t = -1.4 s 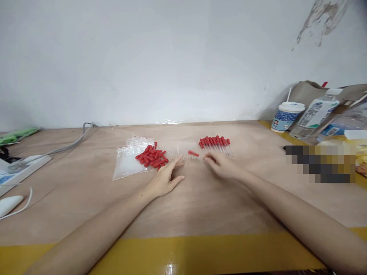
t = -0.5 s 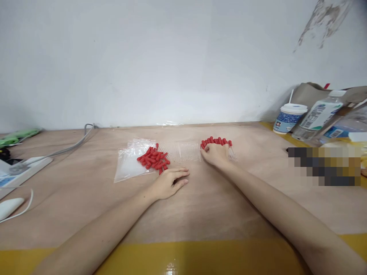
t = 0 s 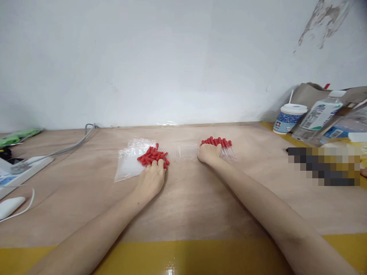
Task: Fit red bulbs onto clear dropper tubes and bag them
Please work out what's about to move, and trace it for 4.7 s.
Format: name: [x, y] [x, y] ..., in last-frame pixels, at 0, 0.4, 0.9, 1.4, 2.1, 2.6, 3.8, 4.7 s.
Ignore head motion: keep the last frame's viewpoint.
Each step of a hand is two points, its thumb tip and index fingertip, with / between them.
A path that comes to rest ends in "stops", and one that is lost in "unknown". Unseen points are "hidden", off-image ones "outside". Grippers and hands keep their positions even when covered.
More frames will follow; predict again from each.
red rubber bulb: hidden hidden [185, 171] [185, 171] [187, 172] [188, 176] [223, 141] hidden
clear dropper tube: hidden [206, 153] [197, 170] [197, 172] [198, 170] [198, 175] hidden hidden
left hand: [163, 169]/[161, 167] [158, 171]/[164, 168] [188, 172]/[189, 174] [189, 172]/[188, 176] [191, 176]/[192, 171] [192, 179]/[193, 175] [192, 182]/[197, 174] [191, 182]/[197, 174]
right hand: [203, 152]/[203, 155] [210, 156]/[209, 157] [204, 173]/[200, 172] [201, 176]/[200, 178] [203, 171]/[201, 172] [202, 173]/[202, 177] [219, 144]/[222, 149] [199, 150]/[199, 149]

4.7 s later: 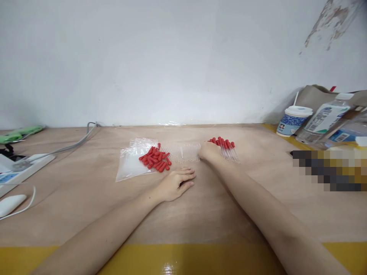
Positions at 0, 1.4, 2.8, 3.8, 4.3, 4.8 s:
red rubber bulb: hidden [186, 177] [188, 175] [188, 179] [205, 157] [220, 140]
clear dropper tube: hidden [203, 165] [198, 175] [198, 180] [213, 161] hidden
left hand: [193, 184]/[199, 176] [187, 179]/[186, 173] [192, 178]/[193, 174] [193, 183]/[195, 179] [190, 186]/[195, 173] [192, 188]/[198, 177]
right hand: [201, 151]/[201, 150] [215, 168]/[206, 163] [205, 176]/[201, 175] [198, 179]/[196, 183] [215, 163]/[213, 166] [219, 143]/[222, 149]

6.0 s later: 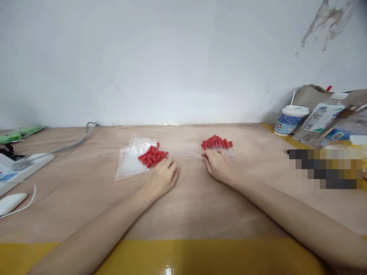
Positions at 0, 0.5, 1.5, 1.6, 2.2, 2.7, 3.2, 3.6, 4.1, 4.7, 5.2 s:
red rubber bulb: [172, 166] [180, 167] [188, 174] [189, 177] [187, 173] [186, 176] [187, 180] [192, 164] hidden hidden hidden
clear dropper tube: [197, 155] [202, 163] [197, 174] [198, 176] [198, 171] [198, 177] [196, 180] [204, 167] hidden hidden hidden
left hand: [178, 171]/[177, 170] [177, 170]/[179, 167] [189, 176]/[192, 176] [190, 177]/[193, 178] [190, 176]/[192, 173] [191, 180]/[192, 175] [191, 181]/[194, 180] [189, 177]/[189, 163] [192, 185]/[197, 175] stops
right hand: [206, 158]/[202, 157] [210, 167]/[206, 166] [203, 174]/[197, 175] [203, 175]/[197, 177] [205, 174]/[200, 172] [202, 176]/[200, 178] [197, 178]/[198, 184] [208, 170]/[205, 170] [210, 146]/[213, 152] [207, 146]/[212, 152] [199, 151]/[200, 152]

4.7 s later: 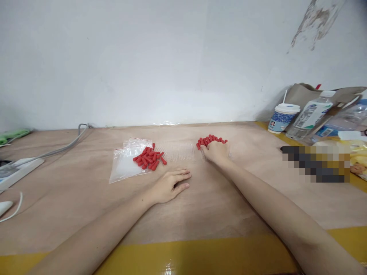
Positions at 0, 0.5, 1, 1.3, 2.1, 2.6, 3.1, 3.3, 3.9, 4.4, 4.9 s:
red rubber bulb: [164, 161] [164, 161] [164, 161] [167, 161] [181, 173] [182, 173] [181, 175] [182, 175] [181, 178] [184, 175] hidden
clear dropper tube: hidden hidden [195, 160] [194, 171] [192, 172] [192, 172] [192, 174] [192, 174] [192, 177] [195, 173] hidden
left hand: [189, 186]/[194, 176] [188, 183]/[193, 177] [169, 162]/[164, 163] [167, 164]/[166, 160] [182, 173]/[185, 172] [185, 174]/[185, 175] [186, 177]/[186, 176] [185, 177]/[187, 173] [187, 181]/[189, 179] [186, 178]/[187, 168] [189, 185]/[195, 175]
right hand: [203, 146]/[208, 152] [195, 151]/[196, 152] [201, 160]/[199, 161] [203, 169]/[199, 171] [199, 172]/[196, 172] [199, 173]/[194, 174] [199, 174]/[194, 175] [199, 174]/[196, 177] [195, 178]/[193, 180] [199, 172]/[196, 175] [204, 147]/[205, 150]

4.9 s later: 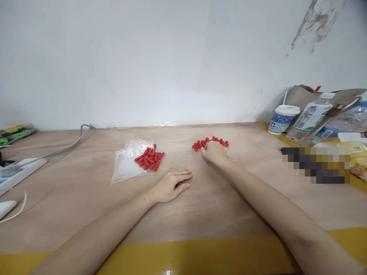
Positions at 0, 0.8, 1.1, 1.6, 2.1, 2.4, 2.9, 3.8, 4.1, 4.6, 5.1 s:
clear dropper tube: hidden hidden hidden [199, 162] [202, 165] [200, 167] [192, 172] [194, 177] [194, 176] [194, 178] [193, 181]
left hand: [190, 185]/[196, 176] [190, 186]/[196, 176] [190, 185]/[196, 178] [159, 162]/[155, 165] [159, 162]/[155, 168] [179, 177]/[177, 178] [183, 172]/[183, 173] [187, 179]/[189, 182] [186, 180]/[188, 175] [187, 181]/[190, 180] [188, 182]/[190, 181]
right hand: [205, 148]/[206, 151] [193, 151]/[196, 151] [193, 151]/[194, 152] [210, 167]/[201, 163] [207, 168]/[204, 168] [205, 169]/[204, 170] [200, 175]/[195, 173] [198, 177]/[194, 178] [199, 176]/[195, 174] [200, 179]/[197, 182] [194, 179]/[196, 185]

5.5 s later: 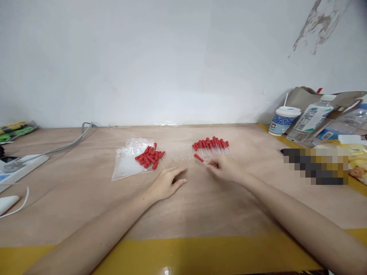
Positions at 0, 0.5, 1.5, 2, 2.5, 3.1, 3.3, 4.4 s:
red rubber bulb: [155, 145] [155, 145] [155, 145] [158, 139] [160, 135] [182, 169] [180, 169] [182, 174]
clear dropper tube: hidden hidden [200, 162] [197, 167] [197, 167] [197, 164] [193, 168] [190, 174]
left hand: [185, 180]/[189, 168] [187, 182]/[192, 174] [174, 164]/[174, 163] [160, 143]/[155, 141] [160, 130]/[158, 132] [183, 173]/[177, 174] [182, 171]/[181, 166] [185, 176]/[188, 177]
right hand: [209, 166]/[210, 172] [208, 147]/[210, 153] [205, 166]/[206, 170] [201, 169]/[205, 172] [201, 170]/[205, 172] [203, 166]/[203, 169] [200, 170]/[196, 171] [198, 174]/[193, 175]

